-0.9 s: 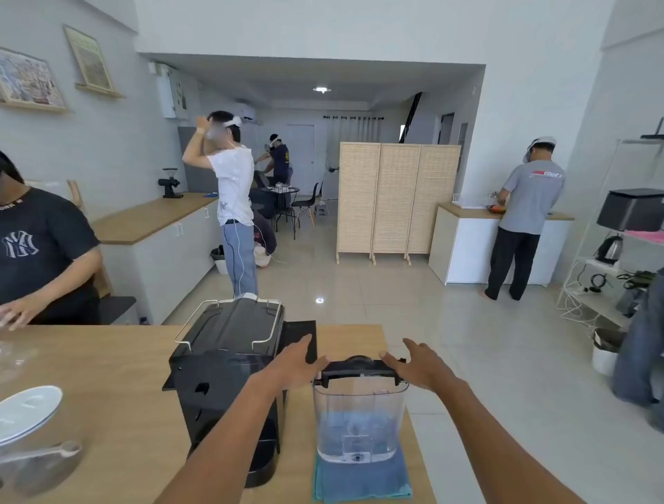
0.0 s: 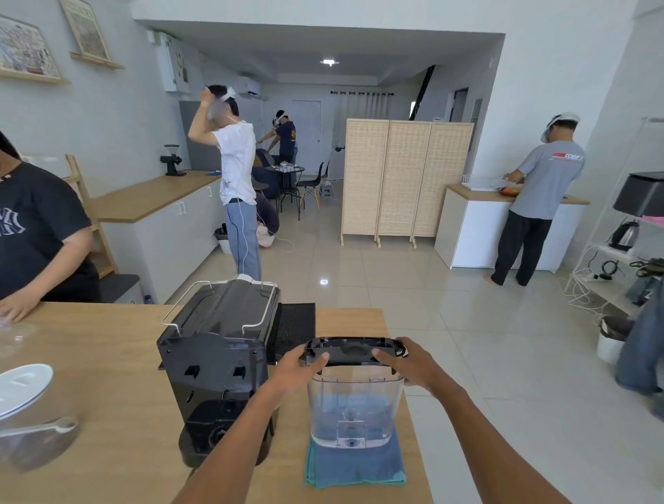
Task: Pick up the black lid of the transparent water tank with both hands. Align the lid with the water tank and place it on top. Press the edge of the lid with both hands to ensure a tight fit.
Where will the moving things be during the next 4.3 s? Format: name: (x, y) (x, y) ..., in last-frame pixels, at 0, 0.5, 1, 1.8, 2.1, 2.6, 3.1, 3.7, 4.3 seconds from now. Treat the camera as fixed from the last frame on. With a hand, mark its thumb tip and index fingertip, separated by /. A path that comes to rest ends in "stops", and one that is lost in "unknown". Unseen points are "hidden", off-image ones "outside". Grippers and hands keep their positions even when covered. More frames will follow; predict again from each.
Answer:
left hand: (330, 353)/(314, 342) (332, 363)/(311, 334) (327, 355)/(316, 330) (336, 330)/(330, 321) (344, 349)/(321, 330) (345, 372)/(320, 336) (318, 353)/(301, 320) (273, 309)/(255, 276) (275, 332)/(263, 294)
right hand: (374, 348)/(387, 345) (374, 360)/(387, 330) (376, 357)/(391, 330) (378, 336)/(394, 327) (373, 356)/(391, 336) (374, 364)/(390, 339) (384, 353)/(408, 336) (338, 317)/(370, 294) (340, 339)/(374, 313)

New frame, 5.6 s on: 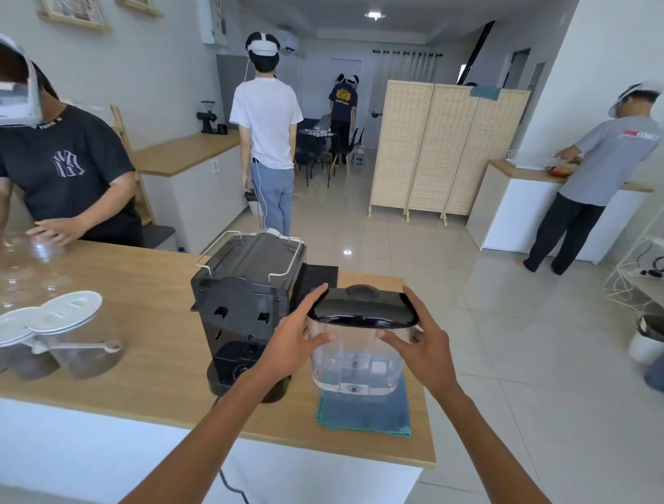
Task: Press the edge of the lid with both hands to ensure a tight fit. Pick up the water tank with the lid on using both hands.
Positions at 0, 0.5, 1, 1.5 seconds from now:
black tank lid with handle: (363, 307) (285, 282) (247, 288) (247, 292)
transparent water tank: (357, 356) (276, 340) (238, 341) (239, 342)
left hand: (333, 335)/(324, 284) (243, 306)/(230, 251) (202, 307)/(192, 258) (201, 304)/(189, 259)
right hand: (379, 334)/(403, 289) (284, 311)/(323, 264) (237, 309)/(280, 271) (241, 310)/(280, 275)

